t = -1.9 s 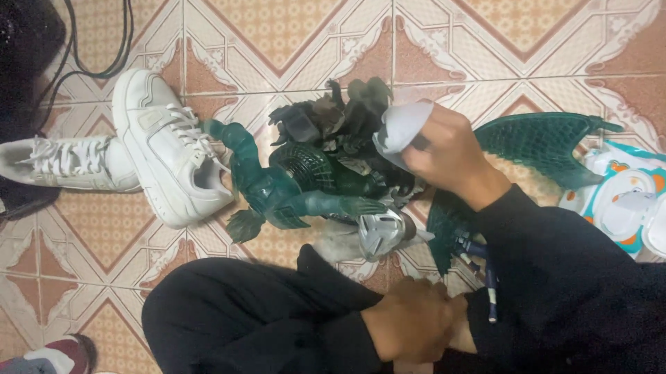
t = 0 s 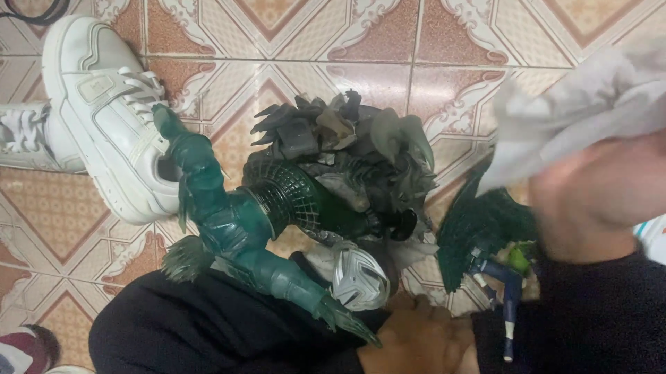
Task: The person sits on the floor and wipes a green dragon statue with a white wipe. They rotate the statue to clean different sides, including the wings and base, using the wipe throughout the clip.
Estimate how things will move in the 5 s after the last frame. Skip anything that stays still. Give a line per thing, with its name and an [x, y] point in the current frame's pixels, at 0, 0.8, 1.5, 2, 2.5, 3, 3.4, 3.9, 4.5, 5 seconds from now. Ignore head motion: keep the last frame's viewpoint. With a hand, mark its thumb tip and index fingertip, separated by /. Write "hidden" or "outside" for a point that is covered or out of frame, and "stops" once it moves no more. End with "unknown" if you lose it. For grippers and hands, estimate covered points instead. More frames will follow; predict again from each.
white wet wipe: [572, 109] [445, 165] [411, 196] [423, 185] [425, 169] [471, 122] [536, 95] [549, 97] [436, 161] [431, 169]
left hand: [448, 333]/[439, 342] [449, 357]/[446, 346] [448, 358]/[451, 338] [448, 360]/[454, 334] [449, 351]/[452, 338] [448, 338]/[445, 345] [447, 348]/[451, 338] [449, 346]/[455, 329] [449, 342]/[457, 330] [444, 357]/[445, 338]
right hand: outside/[616, 94] [459, 174]/[425, 209] [438, 211]/[455, 218] [445, 177]/[406, 207] [441, 158]/[430, 184] [491, 123]/[465, 110] [610, 87]/[572, 49] [568, 102]/[557, 109] [440, 164]/[418, 177] [420, 198]/[413, 188]

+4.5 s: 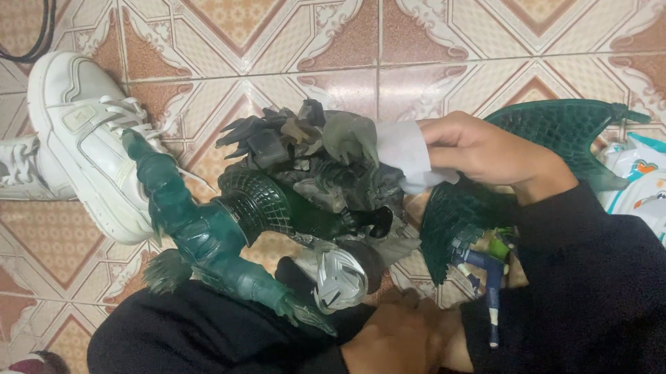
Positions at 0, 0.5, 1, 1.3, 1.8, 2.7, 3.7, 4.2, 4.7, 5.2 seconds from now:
white wet wipe: [406, 154] [396, 162] [387, 169] [382, 168] [391, 167] [394, 166] [359, 185] [350, 192] [451, 175] [427, 103]
left hand: [442, 329]/[449, 317] [439, 345]/[441, 327] [444, 344]/[451, 319] [445, 343]/[454, 316] [447, 337]/[450, 319] [441, 341]/[445, 326] [442, 344]/[447, 318] [444, 334]/[446, 308] [443, 337]/[444, 325] [441, 344]/[443, 321]
right hand: [410, 156]/[392, 171] [389, 190]/[381, 180] [377, 192]/[374, 189] [366, 192]/[375, 185] [368, 188]/[371, 195] [390, 182]/[383, 176] [382, 217]/[357, 192] [361, 223]/[366, 209] [488, 173]/[442, 167] [445, 118]/[416, 73]

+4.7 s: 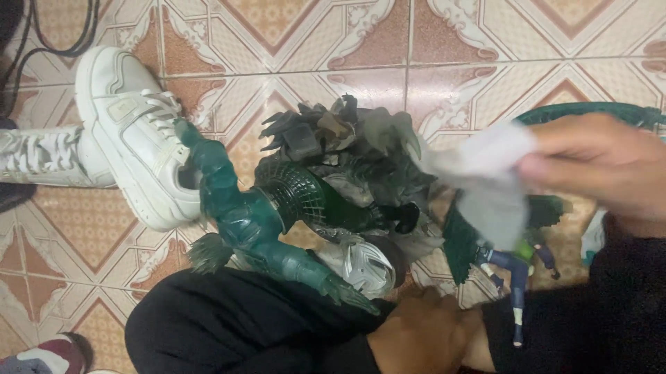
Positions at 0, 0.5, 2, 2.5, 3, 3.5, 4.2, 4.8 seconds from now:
white wet wipe: [485, 171] [464, 99] [465, 119] [539, 30] [452, 115] [464, 144] [585, 46] [419, 101]
left hand: [466, 337]/[467, 325] [463, 344]/[465, 322] [469, 344]/[476, 318] [478, 325]/[484, 314] [476, 335]/[480, 316] [476, 335]/[481, 315] [475, 338]/[482, 315] [466, 347]/[474, 320]
right hand: [525, 169]/[475, 164] [482, 114]/[455, 70] [516, 85]/[446, 91] outside [466, 105]/[437, 86] [470, 151]/[439, 136] outside [422, 87]/[384, 97]

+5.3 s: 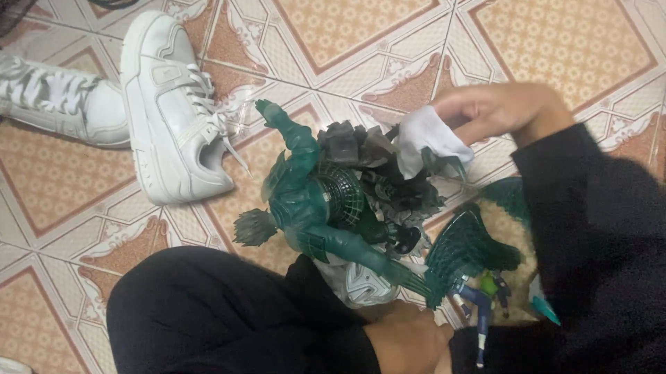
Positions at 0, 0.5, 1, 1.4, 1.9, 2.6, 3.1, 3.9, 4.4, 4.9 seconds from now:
white wet wipe: [429, 139] [422, 147] [425, 140] [420, 156] [440, 139] [569, 197] [536, 158] [546, 138] [470, 162] [489, 159]
left hand: [436, 350]/[435, 342] [427, 367]/[434, 346] [422, 370]/[433, 343] outside/[432, 349] [427, 364]/[438, 340] [426, 364]/[438, 343] [430, 361]/[440, 340] [423, 359]/[431, 345] [422, 349]/[431, 339] [419, 353]/[426, 341]
right hand: [447, 148]/[411, 163] [438, 169]/[430, 169] [440, 153]/[428, 160] [437, 181]/[417, 179] [446, 163]/[426, 156] outside/[640, 158] [555, 146]/[564, 177] [593, 134]/[577, 125] [537, 134]/[517, 111] [522, 150]/[504, 131]

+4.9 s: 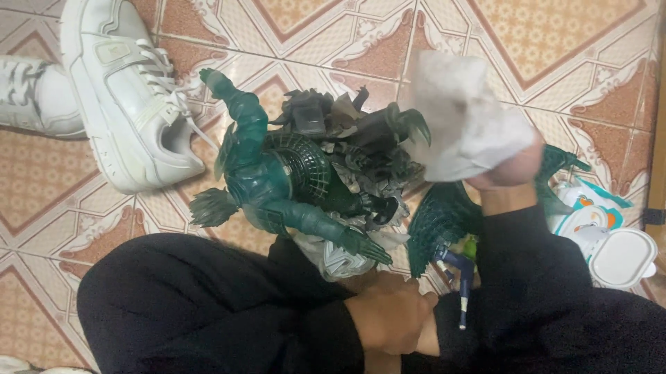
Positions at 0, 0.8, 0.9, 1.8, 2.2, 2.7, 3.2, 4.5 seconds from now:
white wet wipe: [461, 119] [433, 130] [433, 130] [425, 135] [419, 140] [384, 178] [428, 130] [345, 167]
green dragon statue with dark base: [310, 168] [310, 168] [310, 168] [310, 168] [310, 168] [286, 116] [284, 100] [289, 88]
left hand: [410, 320]/[416, 308] [411, 332]/[420, 310] [411, 331]/[419, 310] [432, 365]/[413, 343] [373, 234]/[274, 182] [231, 92]/[193, 16] [226, 53]/outside [238, 48]/outside
right hand: [494, 107]/[474, 87] [435, 122]/[417, 110] [430, 122]/[412, 112] [405, 150]/[389, 148] [403, 164]/[388, 165] [382, 171]/[378, 163] [430, 128]/[429, 108] [340, 189]/[339, 174]

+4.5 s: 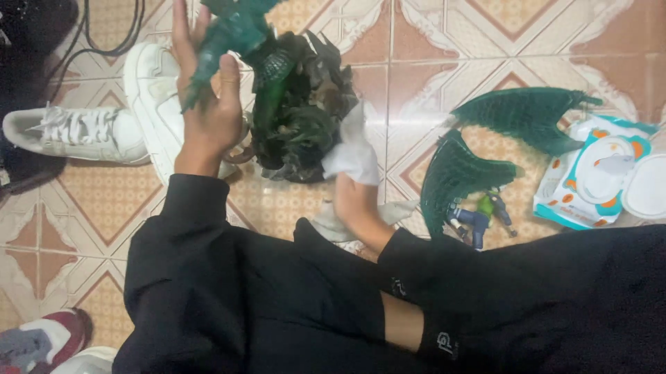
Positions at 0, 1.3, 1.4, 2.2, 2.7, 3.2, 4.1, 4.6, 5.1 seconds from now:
white wet wipe: [353, 151] [388, 110] [388, 109] [401, 111] [362, 100] [367, 75] [401, 103] [367, 102] [353, 99]
left hand: [227, 52]/[177, 2] [227, 49]/outside [227, 48]/outside [223, 50]/[174, 1] [220, 50]/[176, 1] stops
right hand: [351, 172]/[348, 159] [377, 102]/[377, 82] [375, 99]/[377, 77] [386, 111]/[387, 83] [352, 73]/[354, 46] [350, 63]/[356, 40] [388, 80]/[390, 68] [353, 90]/[350, 68] [339, 98]/[335, 64]

